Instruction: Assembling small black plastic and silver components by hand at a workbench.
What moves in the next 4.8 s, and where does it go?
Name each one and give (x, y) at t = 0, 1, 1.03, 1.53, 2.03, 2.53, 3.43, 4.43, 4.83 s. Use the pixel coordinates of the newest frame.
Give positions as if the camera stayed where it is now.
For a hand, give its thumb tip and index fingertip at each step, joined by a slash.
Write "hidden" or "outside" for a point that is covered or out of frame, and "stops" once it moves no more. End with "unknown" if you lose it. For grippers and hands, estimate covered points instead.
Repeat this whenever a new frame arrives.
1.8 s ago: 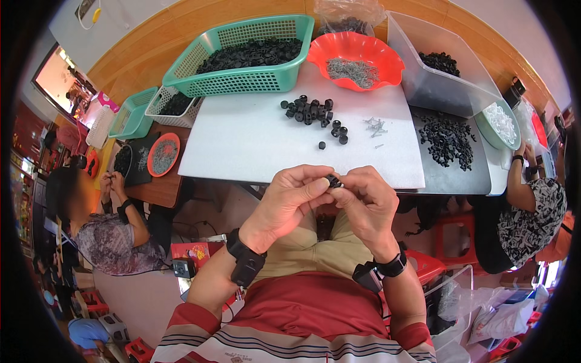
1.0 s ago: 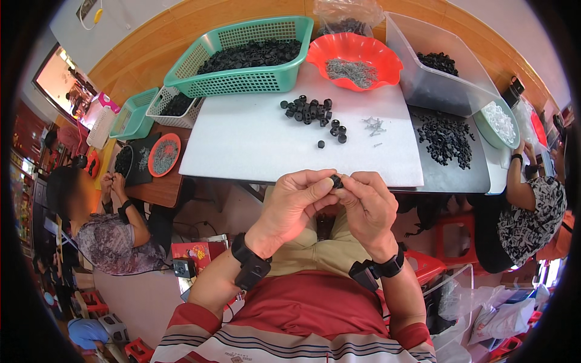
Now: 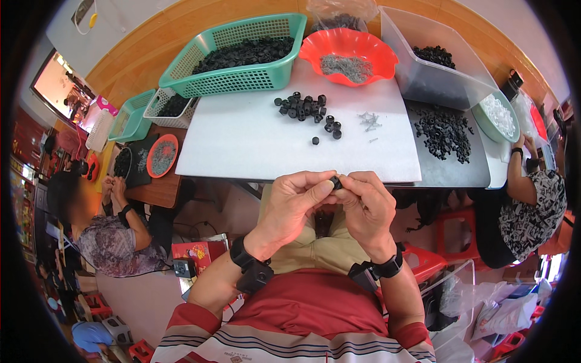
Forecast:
black plastic cap assembly: (336, 182) (332, 197) (331, 197) (334, 199) (309, 162) (230, 55) hidden hidden hidden
small black plastic insert: (315, 141) (315, 141) (315, 141) (315, 141) (315, 141) (315, 141) (316, 144) (320, 149) (325, 152)
small silver pin: (373, 140) (373, 140) (373, 140) (373, 140) (373, 140) (373, 140) (373, 140) (359, 148) (335, 158)
left hand: (323, 184)/(333, 173) (326, 198)/(330, 187) (325, 198)/(328, 187) (327, 203)/(326, 189) (310, 167)/(308, 157) (237, 57)/(236, 50) (318, 150)/(318, 142) (320, 156)/(325, 147) (323, 160)/(327, 154)
right hand: (336, 189)/(341, 180) (332, 203)/(335, 186) (331, 204)/(333, 187) (330, 207)/(330, 193) (336, 198)/(341, 181) (344, 196)/(347, 186) (381, 155)/(380, 146) (364, 154)/(361, 148) (340, 167)/(339, 158)

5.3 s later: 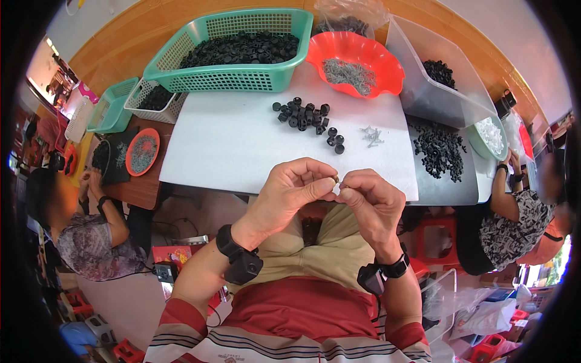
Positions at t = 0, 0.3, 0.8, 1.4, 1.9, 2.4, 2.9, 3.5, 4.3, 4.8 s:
small black plastic insert: (335, 179) (337, 182) (341, 189) (345, 190) (350, 190) (350, 197) (358, 197) (369, 195) (383, 189) (378, 181)
black cylindrical plastic cap: (340, 149) (340, 149) (340, 149) (340, 149) (340, 149) (340, 149) (340, 149) (340, 149) (342, 154) (360, 186)
small silver pin: (339, 183) (339, 185) (341, 184) (341, 183) (347, 184) hidden hidden hidden (374, 184) (369, 176)
left hand: (330, 183)/(335, 176) (330, 185)/(336, 178) (331, 188)/(337, 185) (333, 185)/(342, 177) (334, 185)/(346, 179) (338, 190)/(340, 187) (347, 188)/(348, 184) (358, 190)/(358, 184) (339, 162)/(338, 155) (359, 195)/(358, 182)
right hand: (340, 193)/(344, 185) (340, 196)/(343, 189) (340, 197)/(345, 180) (337, 200)/(343, 175) (341, 199)/(352, 184) (343, 201)/(352, 189) (349, 196)/(359, 187) (359, 195)/(371, 186) (373, 193)/(382, 184) (369, 186)/(376, 177)

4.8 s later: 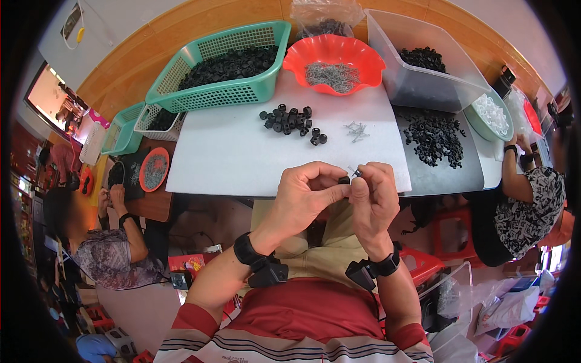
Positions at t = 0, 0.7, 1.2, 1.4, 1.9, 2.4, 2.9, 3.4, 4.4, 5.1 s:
small black plastic insert: (358, 173) (357, 175) (345, 181) (342, 181) (336, 182) (336, 183) (340, 187) (341, 188) hidden hidden
black cylindrical plastic cap: (344, 181) (342, 183) (327, 176) (325, 175) (328, 179) (330, 181) (335, 185) (338, 187) (345, 195) (335, 202)
small silver pin: (352, 170) (350, 171) (342, 185) (338, 185) hidden hidden hidden hidden hidden hidden
left hand: (344, 190)/(344, 177) (333, 183)/(341, 173) (315, 177)/(323, 166) (313, 176)/(322, 165) (317, 181)/(324, 169) (320, 185)/(328, 172) (325, 187)/(333, 175) (328, 189)/(335, 181) (336, 198)/(343, 190) (328, 201)/(331, 193)
right hand: (353, 180)/(359, 170) (350, 181)/(358, 170) (341, 187)/(348, 176) (338, 187)/(345, 176) (335, 188)/(339, 176) (337, 191)/(340, 178) (338, 193)/(342, 180) (340, 193)/(344, 181) (344, 199)/(352, 194) (334, 206)/(334, 187)

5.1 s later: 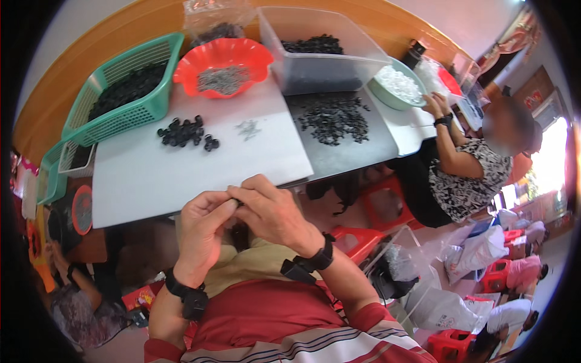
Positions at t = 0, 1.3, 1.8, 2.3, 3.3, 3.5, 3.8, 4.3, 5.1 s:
black cylindrical plastic cap: (237, 202) (206, 176) (206, 161) (203, 165) (190, 150) (133, 96) hidden hidden hidden
left hand: (231, 203)/(232, 195) (204, 184)/(204, 175) (206, 167)/(206, 161) (203, 170)/(203, 162) (194, 156)/(191, 148) (134, 97)/(129, 87) (122, 101)/(117, 90) (191, 155)/(188, 142) (204, 159)/(201, 148)
right hand: (240, 207)/(233, 188) (241, 180)/(241, 166) (244, 176)/(245, 166) (246, 177)/(245, 168) (252, 175)/(253, 169) (252, 177)/(253, 171) (253, 180)/(252, 172) stops

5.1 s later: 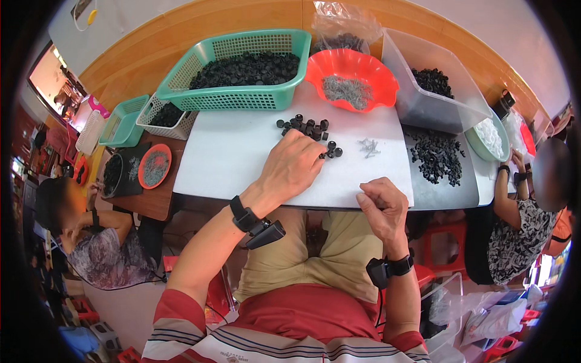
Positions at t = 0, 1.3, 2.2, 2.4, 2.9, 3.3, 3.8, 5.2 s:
small black plastic insert: hidden hidden hidden hidden (325, 157) (325, 157) (326, 156) (343, 179)
left hand: (319, 161)/(321, 151) (319, 171)/(325, 153) (321, 170)/(325, 156) (322, 173)/(324, 159) (325, 178)/(325, 167) (324, 170)/(319, 157) (324, 160)/(320, 152) (334, 175)/(343, 171)
right hand: (360, 197)/(361, 189) (382, 166)/(383, 154) (378, 162)/(373, 155) (374, 170)/(372, 164) (354, 178)/(354, 170) (359, 178)/(359, 172) (359, 180)/(359, 174) (350, 178)/(353, 172)

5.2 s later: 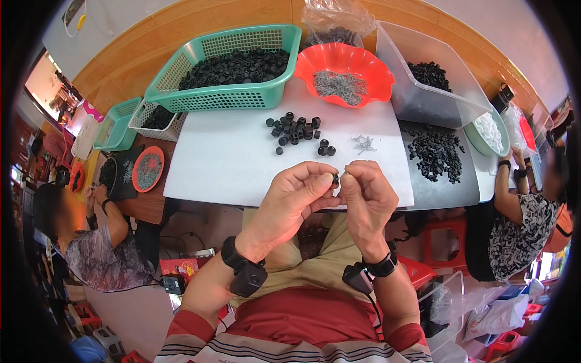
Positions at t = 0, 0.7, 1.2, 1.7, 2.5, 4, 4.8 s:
black cylindrical plastic cap: hidden (313, 171) (313, 171) (313, 171) (313, 171) (325, 180) (328, 183)
small black plastic insert: (335, 180) (339, 190) (341, 187) (342, 186) (340, 193) (356, 185) (346, 189)
left hand: (325, 176)/(335, 171) (326, 186)/(332, 185) (326, 184)/(334, 175) (328, 184)/(338, 173) (328, 190)/(338, 182) (328, 188)/(326, 175) (316, 182)/(320, 175)
right hand: (342, 179)/(346, 172) (333, 198)/(343, 177) (337, 194)/(338, 172) (338, 193)/(340, 176) (339, 196)/(346, 183) (355, 191)/(356, 181) (345, 194)/(346, 185)

